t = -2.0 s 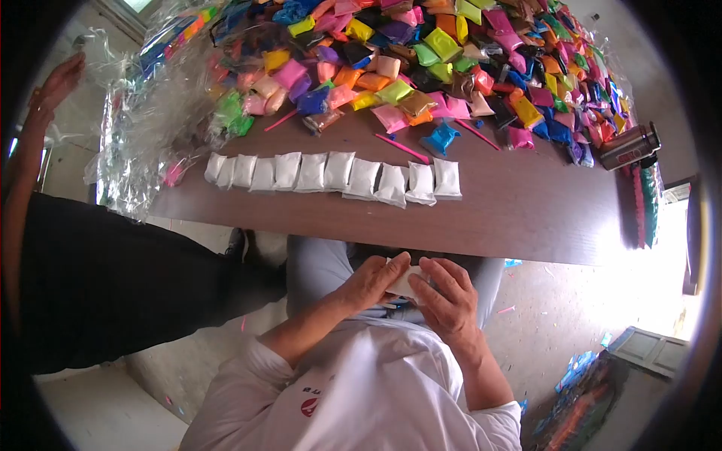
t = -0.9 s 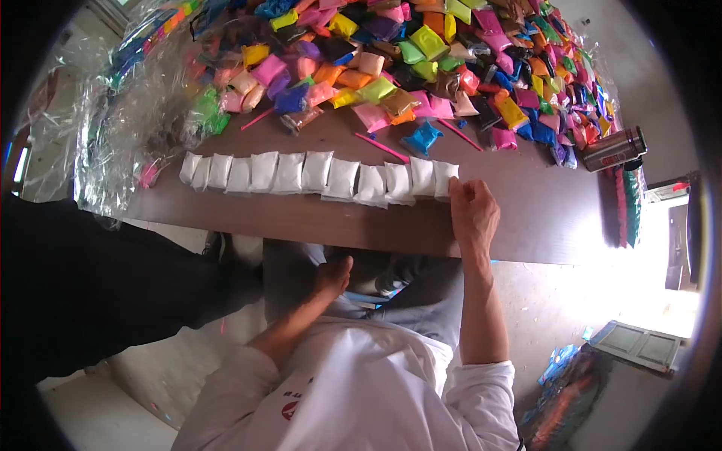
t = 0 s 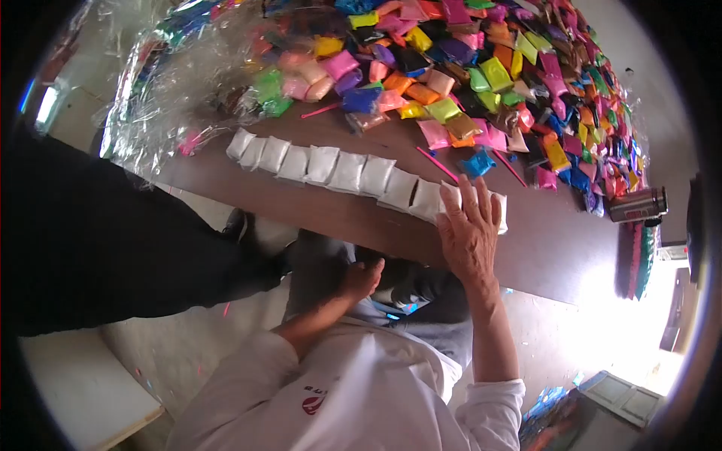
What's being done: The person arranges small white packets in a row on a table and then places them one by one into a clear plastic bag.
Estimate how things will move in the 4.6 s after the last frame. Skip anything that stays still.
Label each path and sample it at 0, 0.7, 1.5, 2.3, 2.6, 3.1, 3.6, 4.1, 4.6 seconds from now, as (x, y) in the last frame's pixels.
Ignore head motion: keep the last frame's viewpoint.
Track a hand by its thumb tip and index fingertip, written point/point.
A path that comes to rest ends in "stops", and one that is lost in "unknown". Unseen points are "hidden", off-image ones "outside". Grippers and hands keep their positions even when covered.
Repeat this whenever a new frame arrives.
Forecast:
clear plastic bag: hidden hidden hidden hidden hidden (235, 99) (328, 116) (607, 252) (558, 246)
left hand: (382, 258)/(376, 279) (375, 256)/(371, 281) (384, 267)/(376, 278) (384, 274)/(378, 277) (381, 260)/(374, 278) (379, 258)/(373, 275) (374, 269)/(363, 289) (453, 271)/(447, 290) (533, 251)/(508, 254)
right hand: (449, 214)/(450, 191) (391, 210)/(391, 183) (325, 200)/(321, 169) (412, 187)/(420, 154) (464, 205)/(476, 181) (448, 151)/(437, 137) (411, 109)/(393, 100) (590, 277)/(605, 260) (520, 275)/(548, 254)

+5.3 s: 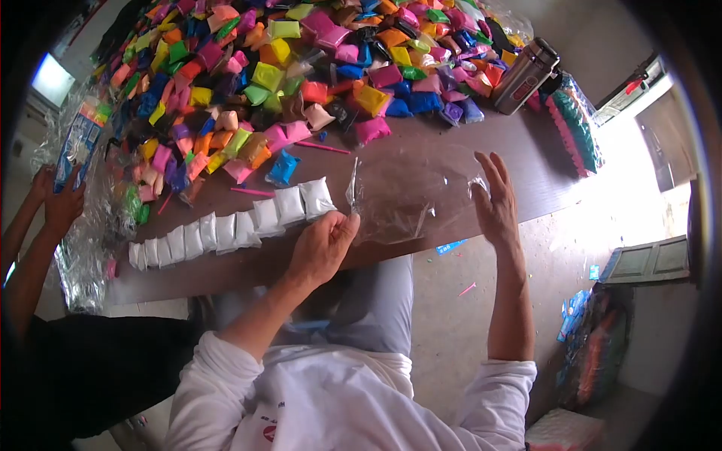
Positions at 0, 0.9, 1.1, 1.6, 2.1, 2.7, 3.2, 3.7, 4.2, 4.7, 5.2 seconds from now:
clear plastic bag: (412, 194) (435, 173) (439, 175) (457, 159) (438, 175) (426, 179) (425, 180) (442, 183) (431, 180) (428, 175) (430, 166)
left hand: (357, 218)/(344, 233) (363, 212)/(359, 234) (361, 210)/(360, 233) (353, 207)/(357, 230) (352, 202)/(358, 224) (361, 191)/(352, 209) (378, 193)/(360, 195) (380, 193)/(364, 203) (379, 193)/(363, 200) (375, 194)/(361, 202) (419, 211)/(435, 210)
right hand: (477, 180)/(488, 155) (502, 184)/(508, 198) (484, 209)/(484, 230) (519, 174)/(544, 179) (505, 178)/(505, 171) (486, 162)/(483, 156) (485, 160)/(483, 150) (509, 170)/(508, 165) (495, 159)/(494, 152) (498, 162)/(500, 162) (494, 172)/(492, 173)

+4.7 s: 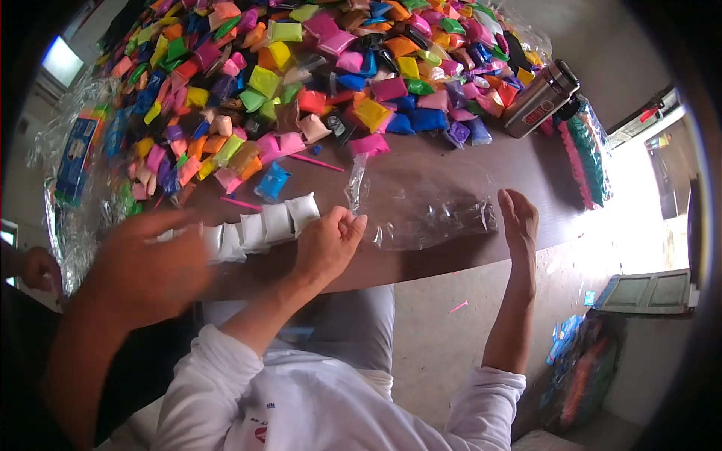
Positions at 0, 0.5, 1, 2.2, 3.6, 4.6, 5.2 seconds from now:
clear plastic bag: (423, 203) (426, 194) (407, 152) (385, 153) (415, 216) (419, 193) (419, 194)
left hand: (364, 220)/(349, 226) (409, 241)/(426, 243) (412, 230)/(424, 217) (323, 227)/(333, 241) (346, 197)/(326, 198) (345, 186)/(330, 199) (348, 190)/(336, 201)
right hand: (501, 193)/(504, 192) (495, 202)/(493, 202) (523, 181)/(510, 176) (429, 171)/(442, 167) (479, 218)/(489, 206) (489, 192)/(485, 198) (484, 192)/(486, 193)

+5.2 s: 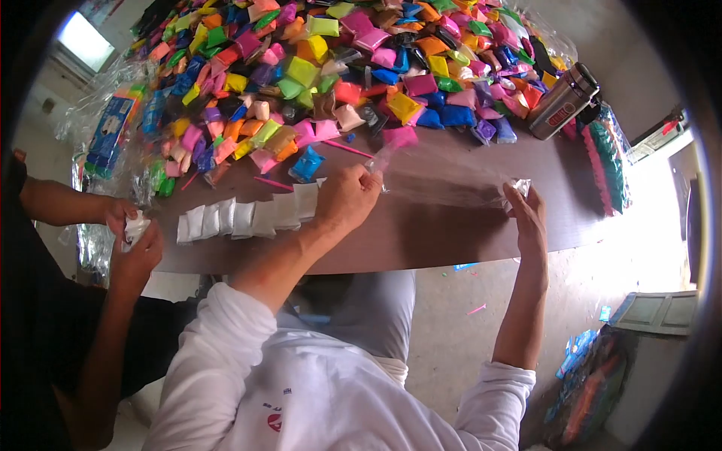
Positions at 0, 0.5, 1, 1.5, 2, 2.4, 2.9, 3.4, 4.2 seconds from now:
clear plastic bag: (446, 180) (458, 187) (468, 187) (470, 190) (476, 199) (478, 203) (461, 200) (446, 205) (420, 158)
small white packet: (335, 194) (335, 194) (335, 194) (339, 191) (311, 201) (305, 205) (289, 203) (428, 242) (427, 161)
small white packet: (307, 200) (307, 200) (307, 200) (307, 200) (313, 215) (308, 218) (290, 218) (427, 255) (425, 171)
left hand: (379, 175)/(367, 185) (391, 193)/(379, 200) (385, 189)/(377, 184) (394, 209)/(388, 205) (395, 214)/(390, 199) (394, 213)/(392, 200) (398, 208)/(386, 204) (383, 194)/(378, 204) (391, 200)/(379, 214)
right hand: (507, 185)/(509, 188) (459, 243)/(464, 234) (319, 191)/(323, 178) (339, 192)/(345, 172) (301, 194)/(311, 185) (292, 204)/(313, 191) (278, 202)/(295, 193) (421, 236)/(424, 221) (422, 157)/(431, 147)

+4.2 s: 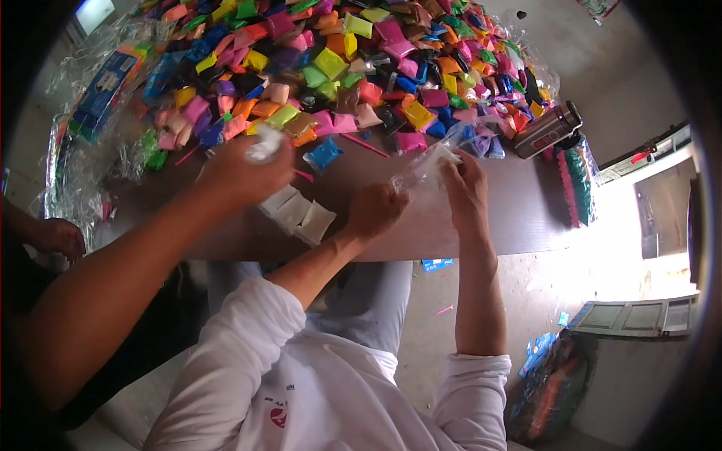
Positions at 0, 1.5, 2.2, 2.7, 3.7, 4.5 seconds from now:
clear plastic bag: (440, 161) (435, 163) (436, 167) (432, 168) (419, 166) (424, 175)
small white packet: (446, 165) (399, 188) (399, 193) (399, 195) (387, 197) hidden
small white packet: (443, 174) (398, 200) (396, 203) (395, 204) hidden (375, 207)
left hand: (409, 196)/(393, 207) (379, 183)/(375, 186) (387, 206)/(377, 192) (375, 196)/(369, 189) (384, 206)/(373, 206) (375, 182)/(365, 188)
right hand: (445, 161)/(449, 154) (400, 191)/(411, 192) (406, 197)/(413, 199) (412, 190)/(419, 196) (395, 199)/(401, 190) (380, 203)/(386, 191)

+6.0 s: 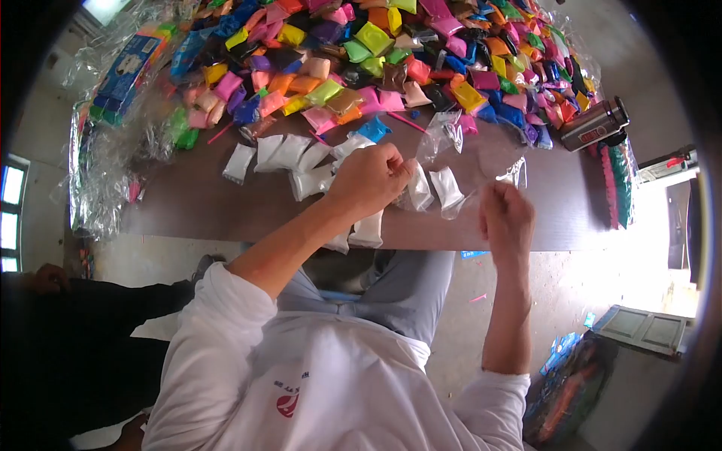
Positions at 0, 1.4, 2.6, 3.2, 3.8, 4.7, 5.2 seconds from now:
clear plastic bag: (463, 163) (467, 172) (470, 158) (471, 165) (476, 170) (480, 168) (474, 172)
small white packet: (367, 229) (366, 230) (469, 171) (456, 179) (448, 186) (460, 182) (445, 191)
small white packet: (337, 240) (361, 246) (475, 182) (467, 196) (461, 204) (467, 201) (450, 206)
left hand: (409, 167)/(393, 170) (349, 225)/(347, 244) (422, 189)/(397, 196) (424, 189)/(398, 188) (432, 189)/(401, 191) (426, 194)/(402, 192) (426, 194)/(402, 193)
right hand: (476, 196)/(474, 197) (366, 237)/(377, 238) (470, 174)/(474, 154) (458, 181)/(460, 166) (452, 190)/(439, 179) (461, 185)/(453, 169) (452, 193)/(453, 183)

